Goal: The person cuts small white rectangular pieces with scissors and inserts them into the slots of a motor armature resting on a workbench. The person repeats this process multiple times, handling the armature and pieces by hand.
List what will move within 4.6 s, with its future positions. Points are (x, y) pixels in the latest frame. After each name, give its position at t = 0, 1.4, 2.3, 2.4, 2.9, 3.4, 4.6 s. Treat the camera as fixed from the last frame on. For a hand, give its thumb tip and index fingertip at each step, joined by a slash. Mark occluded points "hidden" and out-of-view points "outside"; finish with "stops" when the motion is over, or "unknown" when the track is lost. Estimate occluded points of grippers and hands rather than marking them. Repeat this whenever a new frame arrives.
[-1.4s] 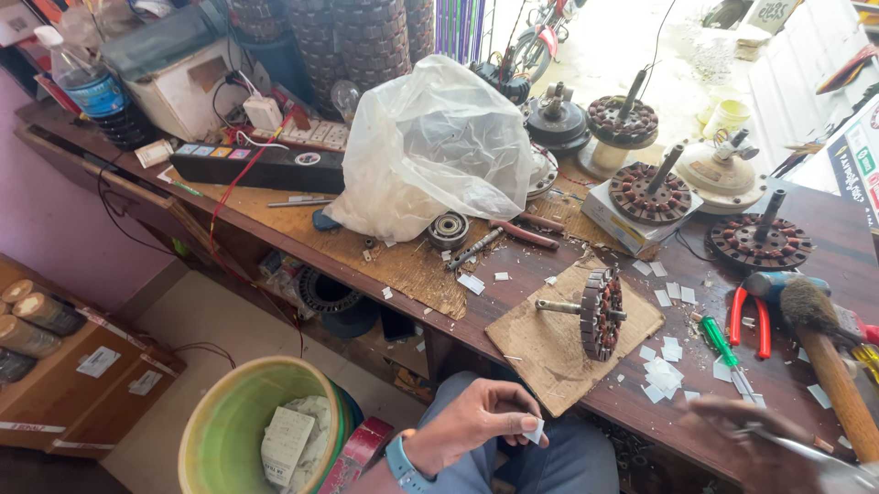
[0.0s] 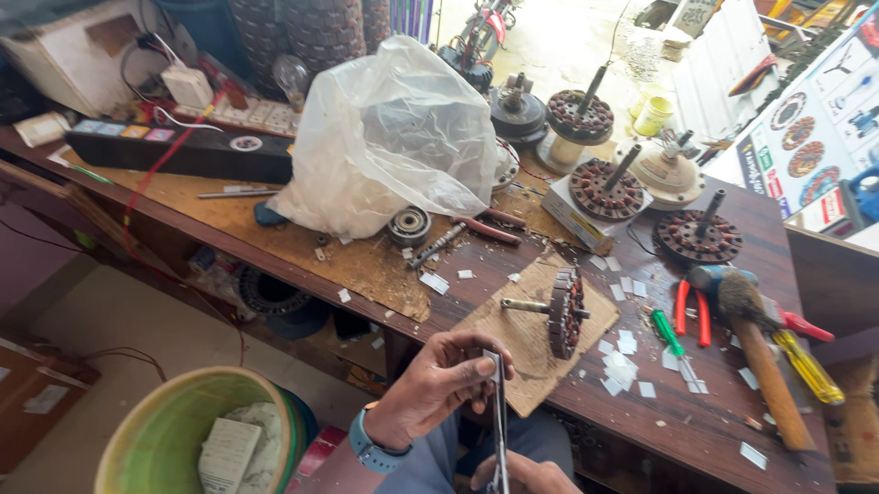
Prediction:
steel scissors: (500, 442) (497, 424) (523, 414) (524, 415) (526, 418) stops
small white rectangular piece: (493, 366) (488, 358) (499, 346) (501, 347) (502, 350) stops
left hand: (487, 363)/(502, 357) (481, 353)/(492, 346) (497, 349)/(511, 337) stops
right hand: (493, 489)/(489, 485) (502, 492)/(487, 467) outside/(504, 467) outside/(505, 467) outside/(505, 469) outside/(507, 476) outside/(528, 490)

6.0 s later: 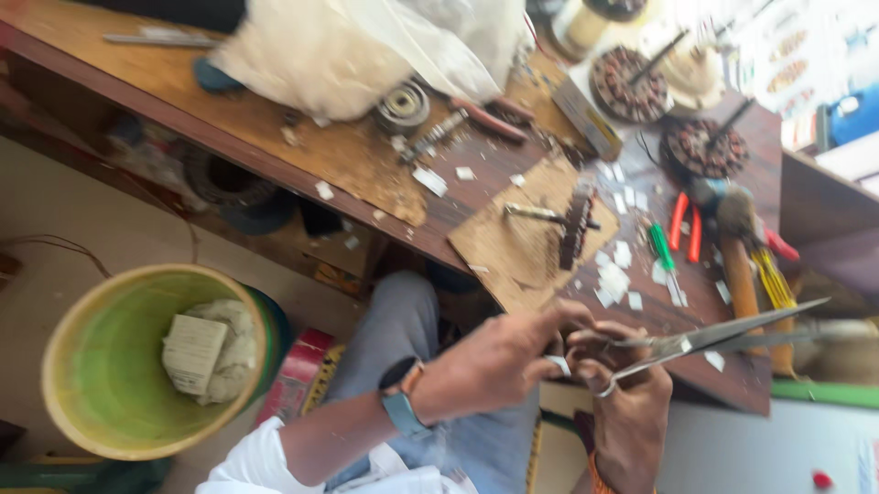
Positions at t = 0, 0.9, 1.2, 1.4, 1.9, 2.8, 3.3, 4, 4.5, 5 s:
steel scissors: (673, 347) (631, 359) (613, 355) (581, 331) (524, 329) (549, 348) (507, 362) (504, 361) (521, 355) (525, 349)
small white rectangular piece: (558, 365) (565, 367) (546, 364) (514, 310) (498, 258) (488, 255) (518, 297) (506, 298) (521, 290) (522, 287)
left hand: (559, 368)/(582, 312) (568, 379)/(574, 367) (544, 378)/(561, 367) (525, 326)/(531, 312) (502, 252)/(504, 246) (483, 258)/(490, 252) (513, 297)/(529, 245) (504, 294)/(517, 291) (518, 290)/(536, 277) (518, 289)/(538, 270)
right hand: (587, 366)/(602, 330) (565, 373)/(582, 356) (546, 376)/(560, 346) (511, 365)/(516, 329) (475, 385)/(470, 352) (526, 403)/(506, 374) (511, 441)/(453, 402) (500, 441)/(458, 406) (514, 437)/(476, 395) (503, 437)/(478, 391)

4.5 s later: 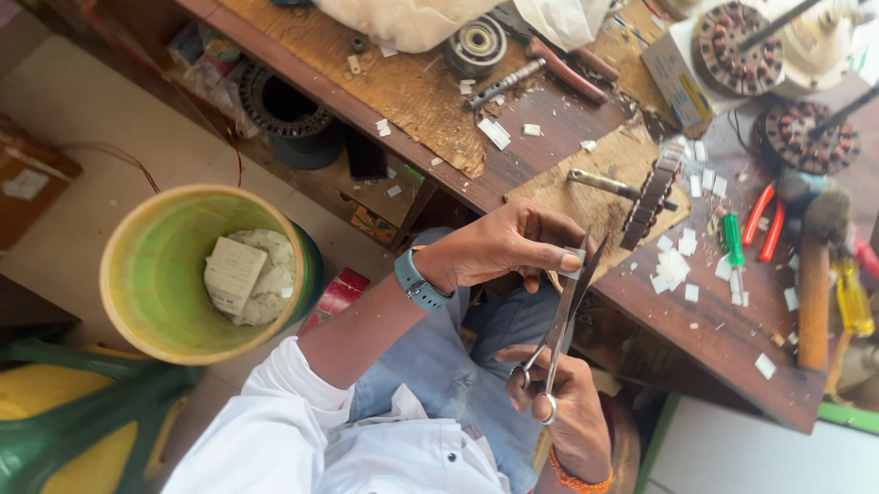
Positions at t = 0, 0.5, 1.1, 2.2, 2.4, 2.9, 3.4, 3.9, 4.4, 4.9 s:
steel scissors: (559, 329) (562, 324) (560, 314) (554, 339) (555, 341) (551, 352) (539, 368) (543, 375) (643, 371) (761, 350)
small white rectangular piece: (573, 262) (576, 259) (572, 260) (562, 270) (559, 274) (555, 287) (537, 300) (541, 306) (554, 234) (522, 211)
left hand: (571, 262)/(590, 252) (573, 260)/(595, 244) (570, 259)/(590, 245) (564, 268)/(580, 263) (559, 272)/(576, 264) (558, 285)/(566, 278) (538, 298)/(542, 293) (541, 304)/(549, 301) (545, 225)/(552, 218) (521, 212)/(539, 204)
right hand: (543, 408)/(504, 360) (530, 406)/(506, 357) (525, 398)/(508, 359) (529, 415)/(507, 368) (534, 424)/(508, 381) (536, 431)/(513, 406) (533, 442)/(509, 420) (538, 451)/(519, 437) (609, 416)/(589, 392) (732, 386)/(758, 385)

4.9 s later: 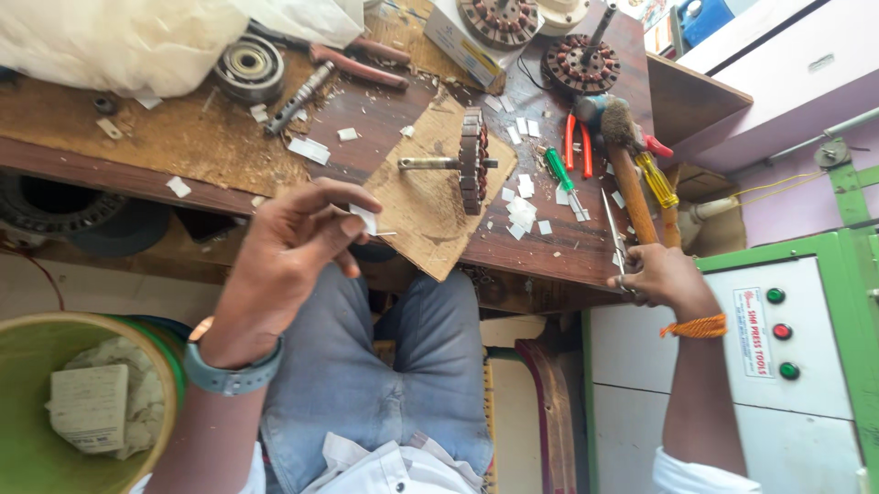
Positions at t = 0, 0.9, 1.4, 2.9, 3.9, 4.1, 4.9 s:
small white rectangular piece: (363, 220) (474, 282) (459, 302) (476, 312) (591, 289) (567, 240) (518, 144)
slotted motor armature with shaft: (472, 162) (472, 162) (472, 162) (472, 162) (473, 162) (471, 157) (461, 179)
brown cardboard sheet: (431, 181) (431, 181) (431, 181) (431, 181) (431, 181) (427, 193) (420, 199)
left hand: (361, 221)/(375, 207) (473, 287)/(477, 263) (458, 293)/(463, 287) (486, 314)/(457, 314) (489, 196)/(450, 152) (478, 170)/(458, 128) (469, 203)/(448, 143)
right hand: (611, 285)/(628, 275) (480, 280)/(481, 269) (462, 292)/(468, 286) (470, 325)/(486, 302) (598, 297)/(592, 290) (574, 251)/(580, 251) (528, 130)/(533, 129)

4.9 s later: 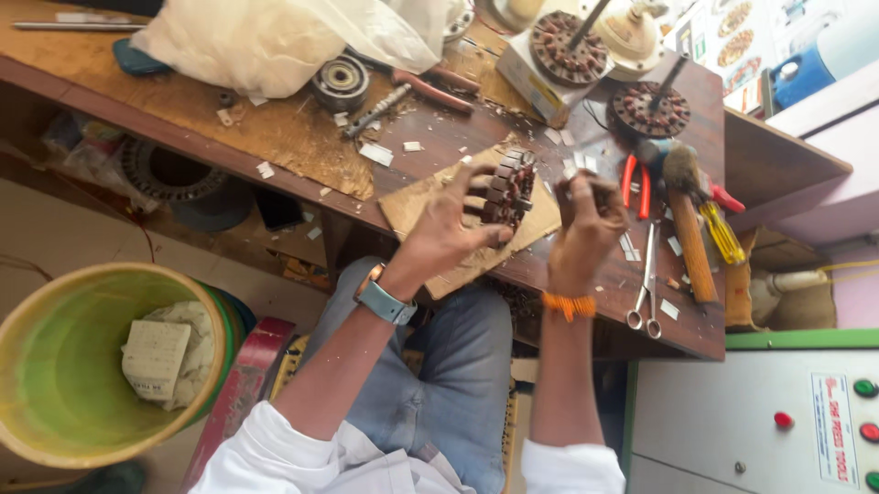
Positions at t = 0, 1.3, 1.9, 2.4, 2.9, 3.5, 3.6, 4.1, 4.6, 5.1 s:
small white rectangular piece: (570, 173) hidden (526, 187) hidden hidden hidden hidden hidden hidden hidden
small white rectangular piece: (374, 151) (374, 151) (374, 151) (374, 151) (374, 151) (374, 151) (368, 128) (349, 118) (432, 295) (427, 348)
left hand: (515, 223)/(502, 164) (514, 236)/(502, 166) (512, 243)/(503, 176) (518, 243)/(503, 176) (517, 240)/(499, 172) (361, 162)/(370, 133) (362, 156)/(379, 134) (364, 113)/(356, 96) (432, 297)/(442, 285) (422, 360)/(421, 343)
right hand: (582, 160)/(587, 160) (518, 190)/(527, 185) (528, 192)/(536, 184) (530, 188)/(530, 176) (524, 240)/(539, 213) (511, 247)/(522, 222) (509, 245)/(517, 229) (509, 244)/(516, 228) (480, 273)/(476, 256) (442, 353)/(439, 343)

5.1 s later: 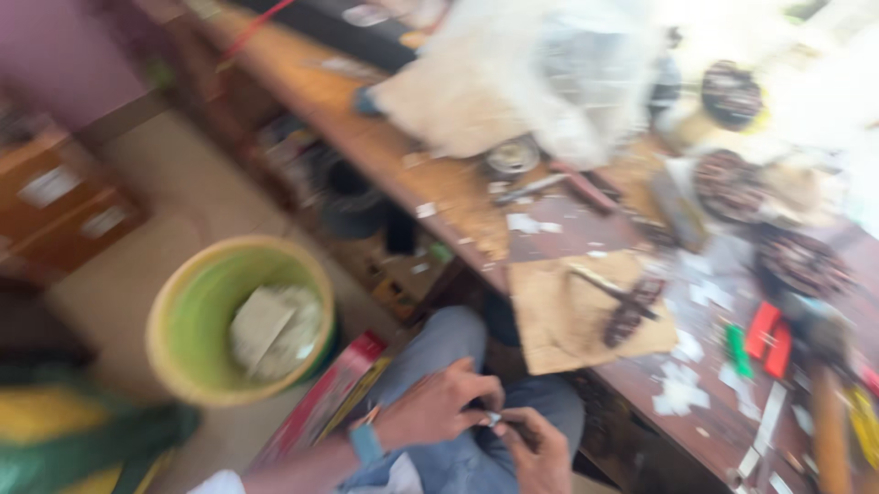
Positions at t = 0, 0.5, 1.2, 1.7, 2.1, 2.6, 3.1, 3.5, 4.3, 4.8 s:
steel scissors: (762, 442) (762, 442) (749, 490) (539, 438) (543, 419) (526, 413) (524, 419) (521, 417) (590, 427) (593, 427)
small white rectangular piece: (493, 417) (458, 439) (462, 417) (540, 379) (535, 364) (522, 363) (519, 366) (517, 365) (533, 438) (530, 416)
left hand: (489, 428)/(492, 410) (461, 443)/(465, 447) (458, 420)/(461, 407) (531, 378)/(528, 362) (530, 359)/(541, 357) (515, 360)/(526, 357) (514, 362)/(524, 362) (511, 358)/(519, 361) (538, 448)/(575, 413) (537, 424)/(533, 416)
right hand: (499, 428)/(500, 417) (512, 467)/(518, 462) outside outside/(464, 471) outside/(470, 460) outside/(474, 472) outside/(488, 489) outside/(495, 489) (523, 445)/(531, 434) (520, 421)/(533, 401)

